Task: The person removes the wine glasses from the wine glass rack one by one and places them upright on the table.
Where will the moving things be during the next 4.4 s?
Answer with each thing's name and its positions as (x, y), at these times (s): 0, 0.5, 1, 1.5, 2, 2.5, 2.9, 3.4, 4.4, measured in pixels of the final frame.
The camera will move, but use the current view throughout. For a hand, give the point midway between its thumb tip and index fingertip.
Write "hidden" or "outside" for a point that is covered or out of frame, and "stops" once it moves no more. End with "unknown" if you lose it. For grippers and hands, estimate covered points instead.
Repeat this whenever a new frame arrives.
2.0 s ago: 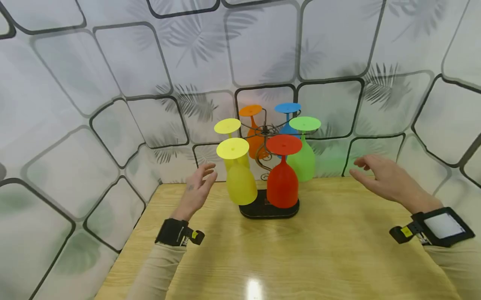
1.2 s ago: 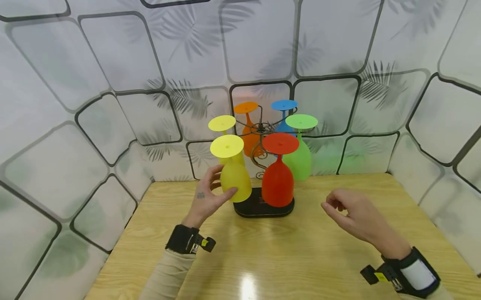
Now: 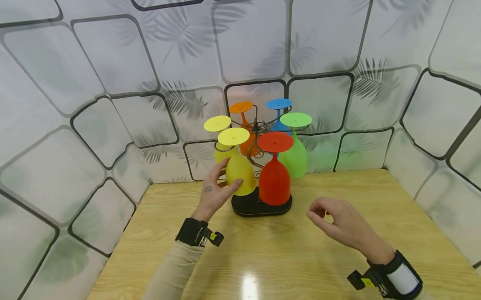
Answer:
yellow plastic wine glass: (238, 166) (242, 169) (242, 174) (236, 178) (238, 187) (255, 203) (264, 210) (276, 222) (289, 231)
left hand: (236, 169) (240, 172) (239, 176) (233, 182) (236, 190) (251, 205) (260, 211) (272, 218) (276, 223)
right hand: (309, 215) (310, 219) (310, 224) (305, 226) (296, 231) (279, 237) (282, 238) (285, 242) (286, 246)

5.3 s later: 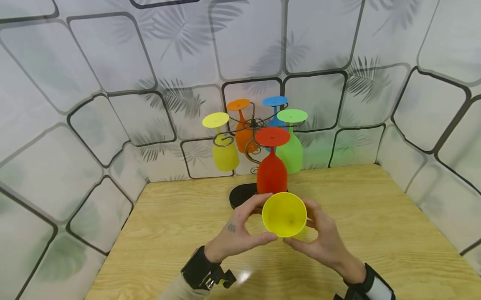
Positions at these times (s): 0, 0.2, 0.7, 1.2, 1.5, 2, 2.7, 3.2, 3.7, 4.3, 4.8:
yellow plastic wine glass: (285, 215) (286, 217) (280, 228) (278, 231) stops
red plastic wine glass: (272, 168) (272, 168) (272, 168) (272, 168) (272, 168) (272, 168) (272, 168) (273, 167) (273, 171) (261, 168) (263, 165)
left hand: (277, 216) (275, 215) (272, 219) (270, 219) (270, 218) (271, 216) (259, 184) (270, 171) (270, 176) (260, 172) (261, 167)
right hand: (289, 219) (287, 221) (281, 226) (279, 226) (279, 226) (280, 227) (288, 219) (288, 220) (287, 221) stops

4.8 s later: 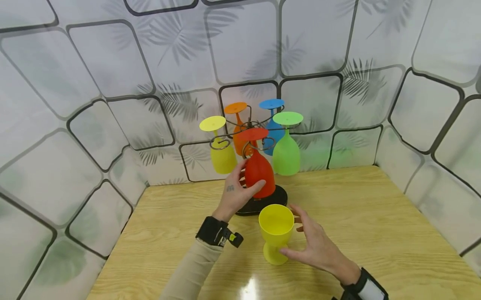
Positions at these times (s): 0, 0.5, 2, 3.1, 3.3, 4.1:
red plastic wine glass: (258, 167) (268, 166) (290, 178) (309, 192) (309, 193) (305, 200)
left hand: (258, 169) (266, 167) (287, 177) (292, 183) (291, 183) (291, 190)
right hand: (283, 225) (291, 218) (307, 205) (308, 204) (312, 199) (310, 198)

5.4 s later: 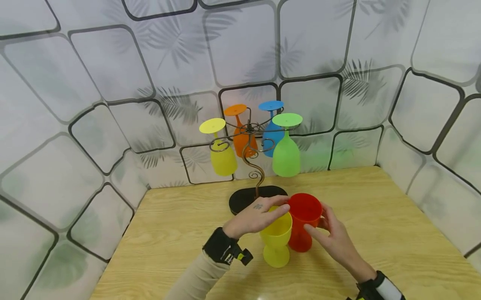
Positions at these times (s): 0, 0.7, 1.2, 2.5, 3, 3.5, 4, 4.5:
left hand: (290, 202) (283, 198) (240, 175) (226, 152) (226, 152) (225, 150) (229, 152) (225, 157)
right hand: (308, 212) (307, 212) (315, 205) stops

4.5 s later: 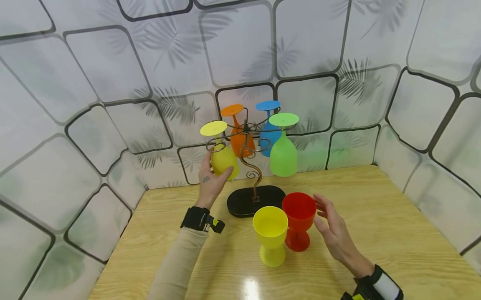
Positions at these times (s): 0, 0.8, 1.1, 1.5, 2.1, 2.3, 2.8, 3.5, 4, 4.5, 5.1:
yellow plastic wine glass: (222, 155) (210, 165) (209, 169) (211, 174) (223, 178) (228, 179) (242, 177) (266, 176) (279, 185) (286, 190) (291, 193)
left hand: (222, 157) (210, 167) (210, 172) (212, 175) (223, 180) (228, 181) (243, 178) (264, 178) (275, 183) (282, 186) (286, 187)
right hand: (314, 204) (314, 204) (315, 205) (315, 205) (314, 204) (314, 202) (303, 202) (285, 204) (296, 197) (291, 201) (290, 205)

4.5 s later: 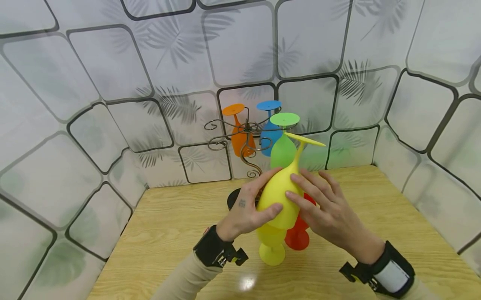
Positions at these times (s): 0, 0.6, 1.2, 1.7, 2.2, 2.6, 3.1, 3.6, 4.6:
yellow plastic wine glass: (287, 187) (293, 191) (307, 187) (314, 182) (321, 178) (323, 182) (323, 187) (325, 193) (325, 205)
left hand: (283, 184) (287, 186) (284, 183) (293, 175) (303, 175) (306, 176) (307, 180) (311, 183) (311, 192)
right hand: (292, 199) (291, 203) (307, 195) (321, 185) (323, 183) (324, 183) (324, 187) (326, 190) (326, 197)

